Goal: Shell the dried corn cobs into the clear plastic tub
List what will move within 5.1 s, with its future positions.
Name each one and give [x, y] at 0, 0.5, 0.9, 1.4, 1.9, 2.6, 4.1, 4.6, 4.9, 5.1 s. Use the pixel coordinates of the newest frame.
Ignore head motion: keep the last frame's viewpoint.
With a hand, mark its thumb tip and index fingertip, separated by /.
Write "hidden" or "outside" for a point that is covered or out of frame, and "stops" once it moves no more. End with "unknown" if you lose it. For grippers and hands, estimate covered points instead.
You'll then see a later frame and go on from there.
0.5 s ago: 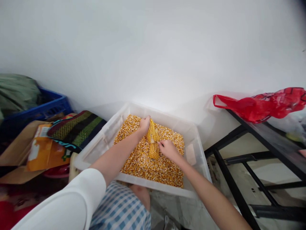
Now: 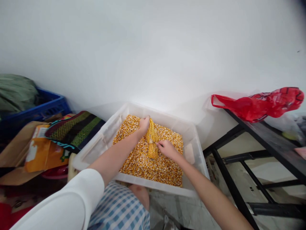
left hand: [149, 117]/[150, 121] [152, 116]/[152, 120] [153, 114]/[154, 120] [156, 116]/[156, 121] [163, 118]/[163, 123] [162, 118]/[162, 123] [160, 120]/[158, 121] stops

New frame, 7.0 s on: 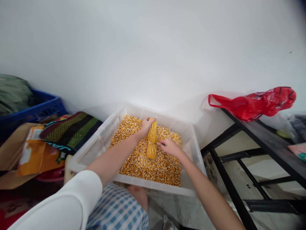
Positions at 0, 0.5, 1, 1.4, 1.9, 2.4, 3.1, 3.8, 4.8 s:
left hand: [156, 118]/[154, 121] [154, 119]/[153, 121] [154, 120]/[153, 120] [162, 123]/[162, 123] [154, 119]/[154, 120] [162, 122]/[162, 122] [156, 119]/[155, 119] [157, 120]/[155, 119] [159, 120]/[157, 120]

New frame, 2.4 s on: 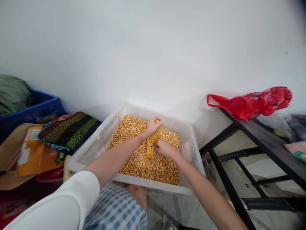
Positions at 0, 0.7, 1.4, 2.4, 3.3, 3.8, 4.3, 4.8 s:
left hand: [162, 122]/[162, 122] [155, 119]/[155, 119] [156, 120]/[155, 120] [159, 120]/[156, 120] [159, 121]/[156, 120] [165, 123]/[164, 122] [158, 118]/[157, 121] [157, 118]/[157, 121]

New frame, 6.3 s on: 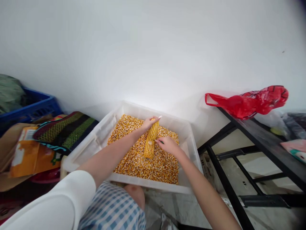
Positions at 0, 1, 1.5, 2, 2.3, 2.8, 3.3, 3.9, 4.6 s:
right hand: [156, 141]/[158, 145] [155, 145]/[156, 148] [154, 146]/[155, 149] [154, 147]/[156, 152] [154, 146]/[156, 150] [155, 146]/[155, 150] [156, 148]/[156, 151] [155, 143]/[157, 148] [155, 145]/[155, 149]

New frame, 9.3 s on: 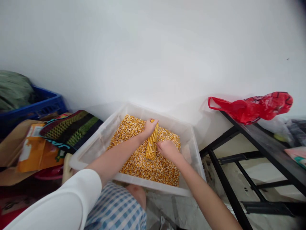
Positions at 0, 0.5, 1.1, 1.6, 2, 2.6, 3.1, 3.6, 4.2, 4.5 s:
dried yellow corn cob: [153, 141] [152, 140] [153, 141] [153, 141] [153, 141] [154, 142] [156, 143] [154, 142] [154, 143] [154, 147]
left hand: [157, 120]/[156, 121] [160, 121]/[158, 122] [164, 124]/[162, 124] [162, 122]/[160, 123] [160, 121]/[158, 122] [167, 126]/[165, 125] [170, 128]/[168, 127] [164, 124]/[163, 124] [167, 126]/[165, 125] [172, 131]/[170, 129]

